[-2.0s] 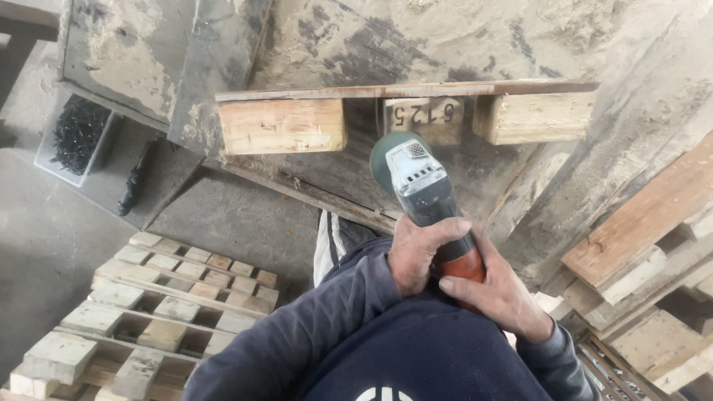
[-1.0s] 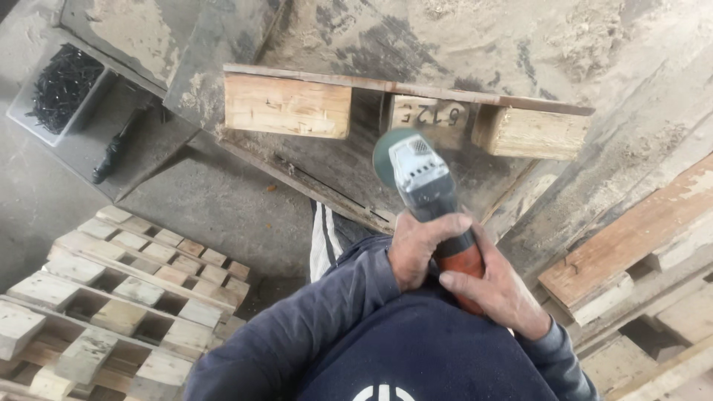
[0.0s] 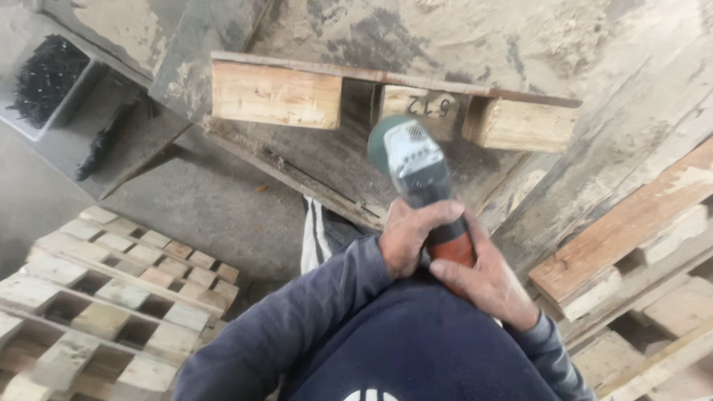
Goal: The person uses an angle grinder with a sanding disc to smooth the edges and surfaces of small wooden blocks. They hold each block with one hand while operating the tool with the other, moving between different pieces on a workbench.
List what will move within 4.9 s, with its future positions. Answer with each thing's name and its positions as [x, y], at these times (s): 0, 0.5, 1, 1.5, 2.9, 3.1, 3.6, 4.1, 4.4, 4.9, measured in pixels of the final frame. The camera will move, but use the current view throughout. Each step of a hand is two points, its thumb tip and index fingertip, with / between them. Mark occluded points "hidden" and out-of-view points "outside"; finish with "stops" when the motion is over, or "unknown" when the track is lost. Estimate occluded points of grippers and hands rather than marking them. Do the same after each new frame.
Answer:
angle grinder with sanding disc: [429, 193] [438, 200] [444, 186] [439, 205] [455, 185] [455, 202] [472, 187] [460, 202] [455, 194] [472, 185]
left hand: [451, 208]/[453, 200] [468, 212]/[465, 202] [471, 213]/[471, 204] [466, 212]/[468, 205] [479, 213]/[479, 209] [488, 212]/[484, 203] [497, 215]/[493, 206] [492, 209]/[489, 204] [485, 207]/[482, 198] [505, 205]/[500, 193]
right hand: [435, 264]/[452, 208] [445, 268]/[462, 211] [449, 262]/[463, 212] [442, 268]/[459, 216] [455, 260]/[471, 219] [457, 265]/[476, 219] [465, 261]/[482, 219] [457, 265]/[475, 218] [454, 259]/[471, 206] [466, 251]/[482, 208]

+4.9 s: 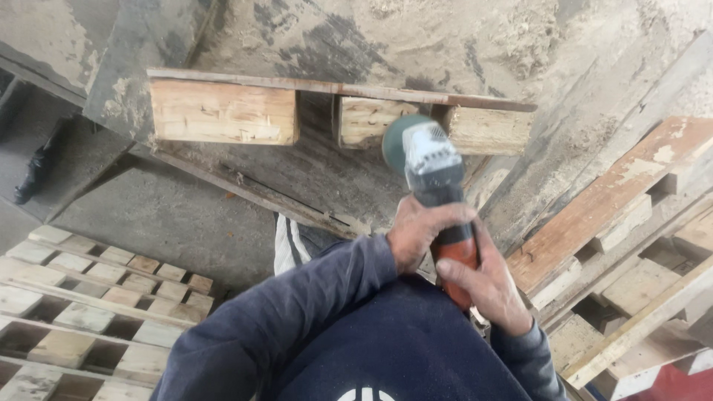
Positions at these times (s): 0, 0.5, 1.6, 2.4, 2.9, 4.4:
angle grinder with sanding disc: [439, 195] [431, 204] [399, 214] [418, 211] [408, 206] [424, 192]
left hand: [470, 214]/[465, 201] [458, 220]/[456, 211] [422, 231]/[420, 214] [442, 231]/[441, 218] [431, 222]/[430, 209] [453, 200]/[449, 197]
right hand: [437, 261]/[450, 215] [435, 269]/[448, 222] [404, 281]/[424, 214] [417, 276]/[440, 217] [411, 273]/[433, 209] [417, 249]/[439, 211]

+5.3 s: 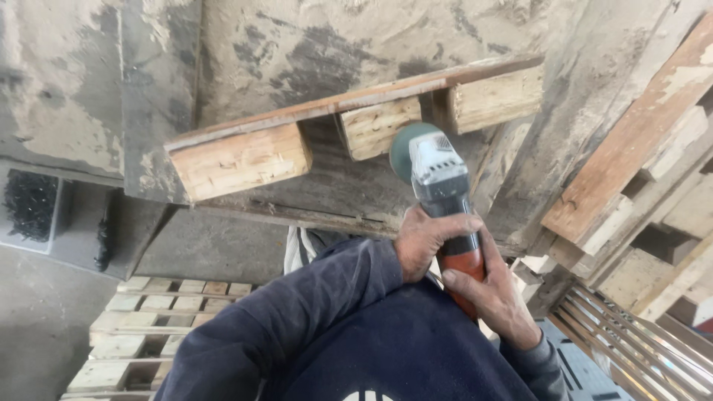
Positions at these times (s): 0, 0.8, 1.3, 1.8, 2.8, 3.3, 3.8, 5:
angle grinder with sanding disc: [447, 207] [420, 201] [412, 203] [388, 211] [284, 256] [297, 244] [313, 238] [309, 245]
left hand: [475, 217]/[473, 205] [449, 219]/[448, 209] [437, 216]/[438, 207] [411, 227]/[414, 214] [296, 266]/[302, 245] [311, 251]/[309, 231] [330, 247]/[328, 225] [323, 252]/[327, 233]
right hand: [446, 267]/[469, 213] [426, 275]/[441, 223] [417, 273]/[439, 220] [399, 280]/[421, 208] [331, 310]/[316, 228] [340, 298]/[332, 220] [347, 297]/[341, 220] [348, 298]/[339, 227]

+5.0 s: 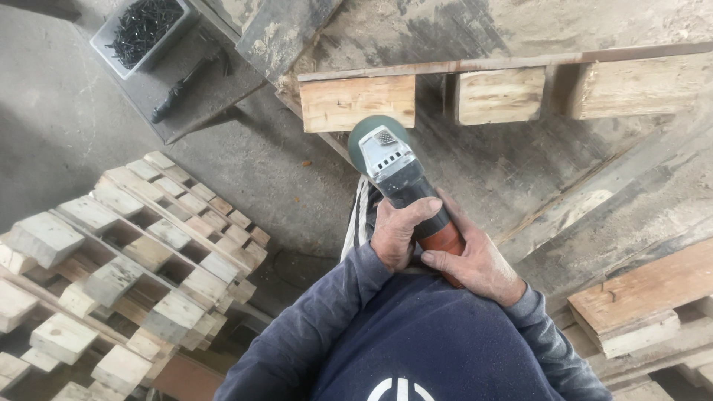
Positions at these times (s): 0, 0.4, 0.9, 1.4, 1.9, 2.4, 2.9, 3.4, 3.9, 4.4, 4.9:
angle grinder with sanding disc: [409, 193] [421, 170] [395, 168] [338, 177] [341, 168] [352, 183] [516, 197] [589, 174] [635, 201] [672, 246] [646, 246]
wooden slat with three blocks: [498, 90] [498, 90] [498, 90] [498, 90] [498, 90] [498, 90] [498, 90] [498, 90] [498, 90] [519, 79] [468, 100]
left hand: [431, 202]/[430, 190] [447, 180]/[447, 170] [417, 177]/[417, 165] [349, 177]/[354, 169] [354, 170]/[355, 159] [373, 190]/[379, 179] [547, 215]/[544, 206] [637, 203]/[617, 189] [618, 219]/[588, 170] [493, 103]/[536, 36] [444, 117]/[477, 62]
right hand: [422, 256]/[436, 192] [431, 236]/[452, 170] [408, 233]/[427, 170] [359, 230]/[362, 168] [365, 225]/[374, 160] [386, 254]/[391, 178] [497, 264]/[539, 208] [551, 246]/[593, 194] [593, 223]/[624, 197] [638, 253]/[666, 228] [623, 256]/[607, 236]

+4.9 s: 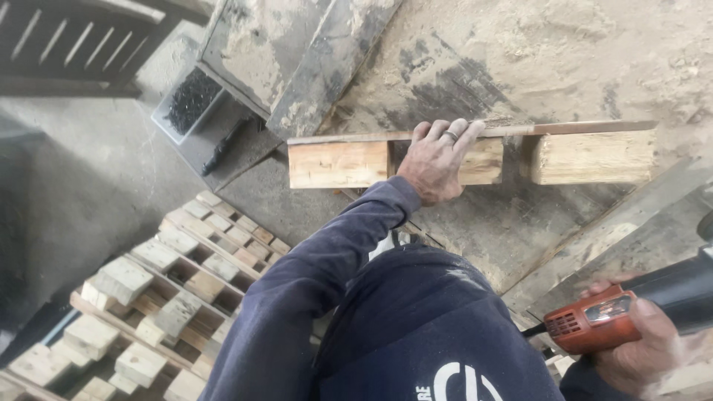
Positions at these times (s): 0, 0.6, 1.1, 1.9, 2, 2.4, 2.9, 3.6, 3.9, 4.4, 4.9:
angle grinder with sanding disc: [668, 294] [661, 303] [689, 334] [691, 330] [697, 331] [679, 314] [627, 306] [659, 348] [634, 354] [655, 386] [624, 379]
wooden slat with three blocks: [468, 156] [464, 153] [439, 174] [439, 179] [434, 180] [429, 175] [464, 183] [493, 194] [493, 195] [484, 174] [477, 175]
left hand: [448, 171]/[473, 124] [450, 165]/[481, 124] [428, 200]/[472, 155] [419, 206]/[467, 165] [414, 205]/[464, 167] [443, 235]/[476, 163] [502, 234]/[536, 165] [492, 197]/[530, 167] [487, 198]/[530, 169] [476, 196]/[518, 146] [513, 250]/[570, 188]
right hand: [642, 305]/[629, 281] [645, 312]/[618, 292] [647, 342]/[649, 316] [654, 337]/[667, 311] [660, 340]/[673, 314] [641, 324]/[662, 297] [625, 300]/[602, 289] [634, 316]/[617, 299] [593, 314]/[577, 296] [610, 386]/[622, 363] [600, 379]/[612, 358]

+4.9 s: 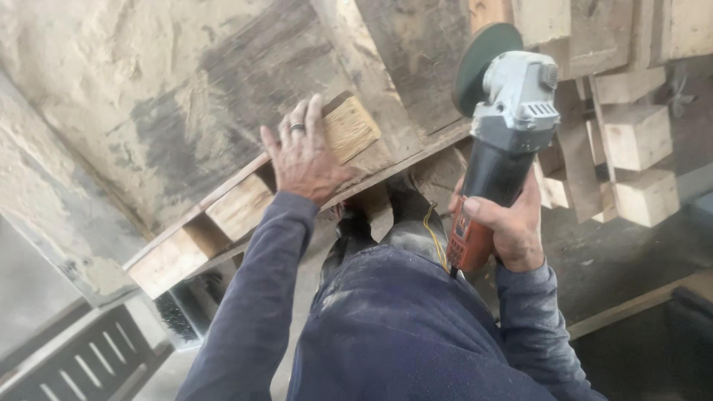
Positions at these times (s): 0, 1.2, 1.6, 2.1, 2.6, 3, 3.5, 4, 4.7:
angle grinder with sanding disc: [500, 163] [474, 147] [460, 175] [390, 194] [391, 189] [381, 176] [375, 176] [350, 183] [371, 206]
wooden slat with three blocks: [247, 195] [248, 190] [238, 194] [238, 194] [226, 197] stops
left hand: [364, 171]/[314, 96] [346, 182]/[314, 110] [328, 190]/[246, 138] [237, 164]/[238, 158] [229, 162]/[230, 160] stops
right hand: [469, 200]/[484, 154] [458, 185]/[468, 126] [445, 221]/[463, 154] [379, 242]/[408, 172] [379, 233]/[408, 164] [372, 226]/[403, 156] [370, 225]/[401, 154] [348, 230]/[371, 155] [370, 250]/[390, 177]

